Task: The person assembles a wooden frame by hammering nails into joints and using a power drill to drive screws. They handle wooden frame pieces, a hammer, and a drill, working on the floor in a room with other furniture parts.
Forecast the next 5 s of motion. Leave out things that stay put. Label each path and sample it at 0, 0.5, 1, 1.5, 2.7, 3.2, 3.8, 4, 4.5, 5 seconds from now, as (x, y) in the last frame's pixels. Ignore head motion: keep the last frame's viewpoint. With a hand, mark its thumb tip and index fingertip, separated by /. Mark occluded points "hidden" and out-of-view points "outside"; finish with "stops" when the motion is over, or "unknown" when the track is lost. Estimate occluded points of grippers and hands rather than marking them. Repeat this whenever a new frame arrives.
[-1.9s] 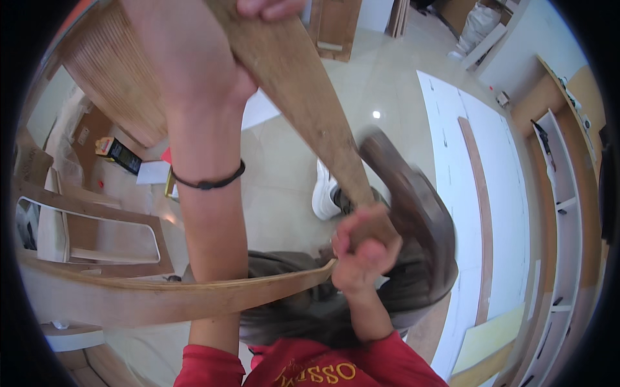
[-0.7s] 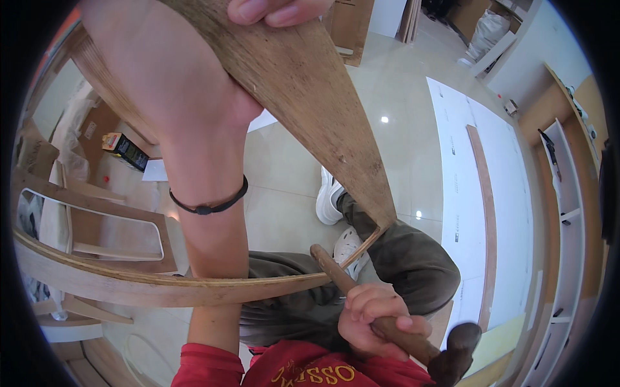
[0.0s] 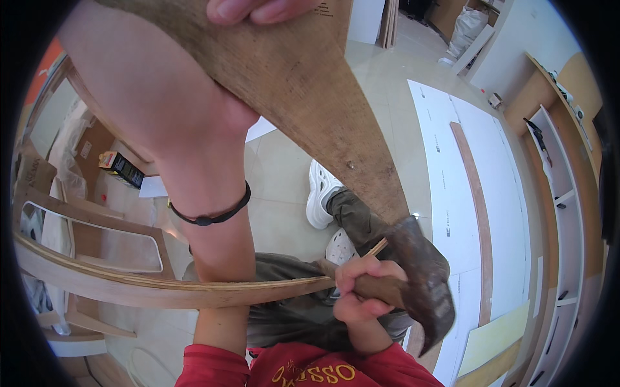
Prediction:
curved plywood frame: (310, 106) (248, 130) (245, 125) (253, 121) (287, 70) (278, 14) (259, 34) (262, 45) (208, 125) (238, 102)
claw hammer with wooden handle: (397, 288) (376, 261) (398, 288) (409, 311) (529, 213) hidden hidden hidden hidden hidden
left hand: (111, 41)/(204, 27) (106, 62)/(175, 61) (101, 64)/(166, 69) (107, 48)/(186, 51) outside unknown
right hand: (364, 308)/(367, 255) (362, 298)/(347, 239) (397, 312)/(369, 260) (415, 337)/(387, 284) (551, 182)/(537, 169) (376, 239)/(376, 244) (379, 240)/(379, 244) (377, 239)/(378, 243) (399, 235)/(398, 237) (307, 292)/(301, 277)

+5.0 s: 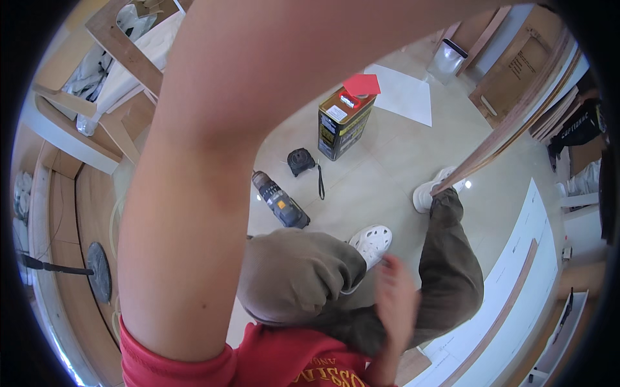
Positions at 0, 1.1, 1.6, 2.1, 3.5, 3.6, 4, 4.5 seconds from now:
curved plywood frame: (518, 116) hidden hidden (556, 162) (566, 180) (566, 182) (565, 185) (553, 178)
gray and orange cordless drill: (282, 202) (417, 234) (458, 326) (455, 309) (495, 294) (506, 300) (540, 283) (540, 271)
right hand: (388, 276)/(391, 260) (381, 236)/(395, 220) (414, 311)/(427, 291) (416, 305)/(426, 288) (435, 303)/(462, 280) (445, 302)/(479, 283) (484, 297)/(504, 277) (489, 299)/(503, 279)

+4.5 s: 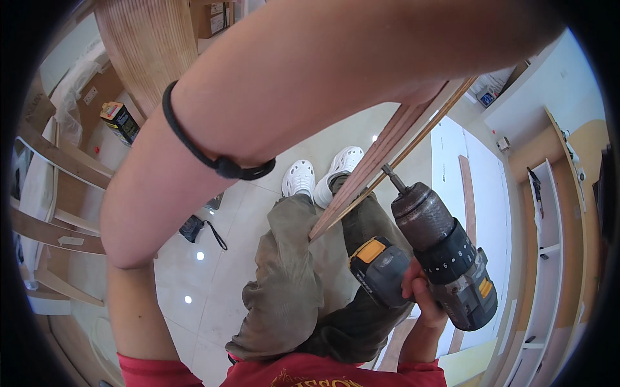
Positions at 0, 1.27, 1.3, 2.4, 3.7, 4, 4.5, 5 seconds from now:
curved plywood frame: (397, 135) (493, 80) (492, 79) (491, 85) (320, 304) (507, 157) (494, 163) (429, 131)
gray and orange cordless drill: (436, 263) (434, 298) (434, 298) (433, 302) (394, 265) (386, 273) (395, 274) (383, 262)
left hand: (529, 75)/(501, 66) (600, 161)/(572, 152) (601, 161)/(572, 152) unknown
right hand: (408, 284)/(418, 252) (445, 296)/(436, 293) (446, 296)/(436, 293) (441, 302)/(431, 291) (388, 282)/(386, 247) (379, 280)/(375, 250) (387, 285)/(385, 260) (375, 277)/(376, 255)

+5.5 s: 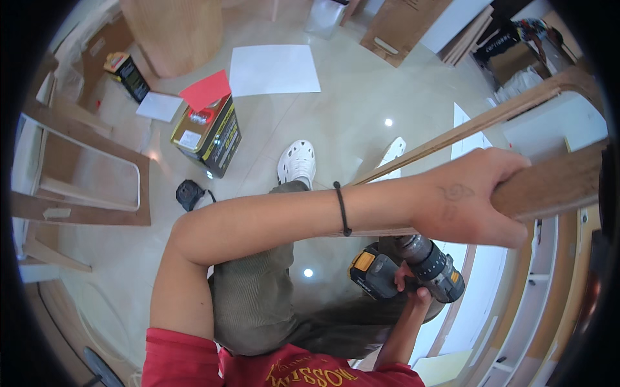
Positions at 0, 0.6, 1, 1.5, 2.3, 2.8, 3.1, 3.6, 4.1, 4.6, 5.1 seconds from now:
curved plywood frame: (528, 192) (523, 169) (520, 123) (531, 141) (520, 161) (521, 163) (523, 163) (524, 149) (522, 136) (523, 148) (524, 143)
gray and orange cordless drill: (415, 271) (412, 267) (412, 256) (413, 260) (412, 263) (412, 264) (411, 262) (415, 264) (409, 274) (416, 259) (405, 272)
left hand: (509, 240)/(527, 205) (522, 223)/(521, 192) (524, 178)/(515, 157) (534, 188)/(525, 169) (518, 209)/(520, 180) (517, 213)/(519, 183) (520, 210)/(522, 181) (520, 200)/(518, 171) (533, 191)/(524, 162) (530, 212)/(529, 172) (511, 199)/(518, 165)
right hand: (421, 299)/(411, 259) (425, 286)/(405, 255) (425, 285)/(412, 246) (434, 282)/(422, 243) (409, 269)/(405, 253) (410, 269)/(406, 251) (412, 266)/(407, 250) (404, 273)/(402, 257) (392, 281)/(390, 282) (411, 267)/(408, 257) (391, 278)/(394, 269)

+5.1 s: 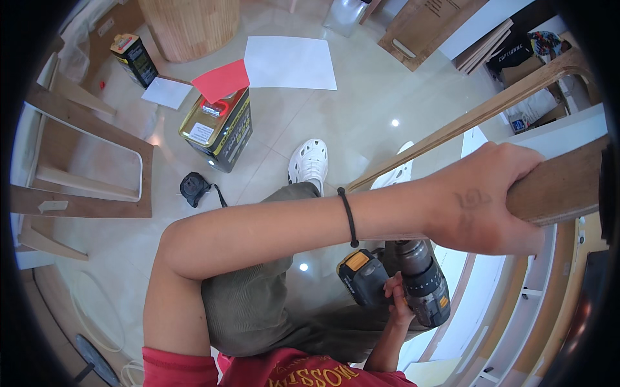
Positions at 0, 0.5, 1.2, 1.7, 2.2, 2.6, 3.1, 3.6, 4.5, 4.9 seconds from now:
curved plywood frame: (541, 190) (533, 191) (503, 183) (484, 195) (406, 115) (418, 158) (404, 125) (399, 158) (435, 176) (448, 166)
claw hammer with wooden handle: hidden hidden hidden hidden hidden hidden hidden hidden (413, 341) (366, 280)
gray and orange cordless drill: (405, 283) (418, 267) (419, 266) (459, 330) (437, 358) (235, 327) (183, 255) (186, 245) (178, 233) (174, 228)
left hand: (519, 242)/(531, 207) (527, 240)/(527, 210) (515, 228)/(504, 185) (500, 202)/(495, 161) (455, 65)/(451, 59) (490, 90)/(485, 93) (482, 82)/(472, 91) (498, 106)/(480, 109) (531, 107)/(514, 95) (514, 113)/(502, 103)
right hand: (392, 287)/(395, 278) (409, 274)/(406, 260) (378, 281)/(391, 259) (366, 301)/(397, 282) (364, 318)/(401, 301) (209, 281)/(214, 256) (182, 256)/(177, 232) (187, 249)/(185, 227) (429, 337)/(428, 336) (347, 307)/(365, 305)

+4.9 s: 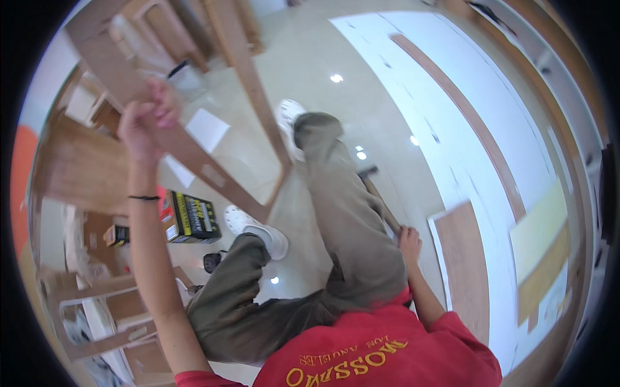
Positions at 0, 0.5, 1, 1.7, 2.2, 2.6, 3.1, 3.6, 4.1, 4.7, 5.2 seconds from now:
curved plywood frame: (176, 140) (191, 118) (266, 97) (303, 83) (294, 97) (290, 103) (292, 105) (286, 105) (285, 109) (326, 90) (340, 82)
claw hammer with wooden handle: (384, 208) (405, 201) (464, 180) (326, 158) (332, 161) (327, 167) (343, 177) (327, 168) (322, 165) (391, 133) (384, 121)
left hand: (144, 101)/(153, 94) (124, 62)/(150, 59) (234, 22)/(229, 19) (290, 15)/(282, 17) (275, 38)/(268, 41) (269, 45)/(264, 48) (266, 47)/(262, 51) (260, 49)/(256, 53) (256, 55)/(251, 59) outside/(307, 2) (310, 75)/(320, 72)
right hand: (393, 242)/(404, 226) (384, 202)/(389, 194) (456, 184)/(457, 160) (311, 163)/(314, 158) (313, 158)/(314, 158) (317, 167)/(318, 167) (328, 170)/(320, 171) (315, 179)/(316, 174) (311, 174)/(314, 171) (369, 135)/(379, 129) (355, 123)/(373, 113)

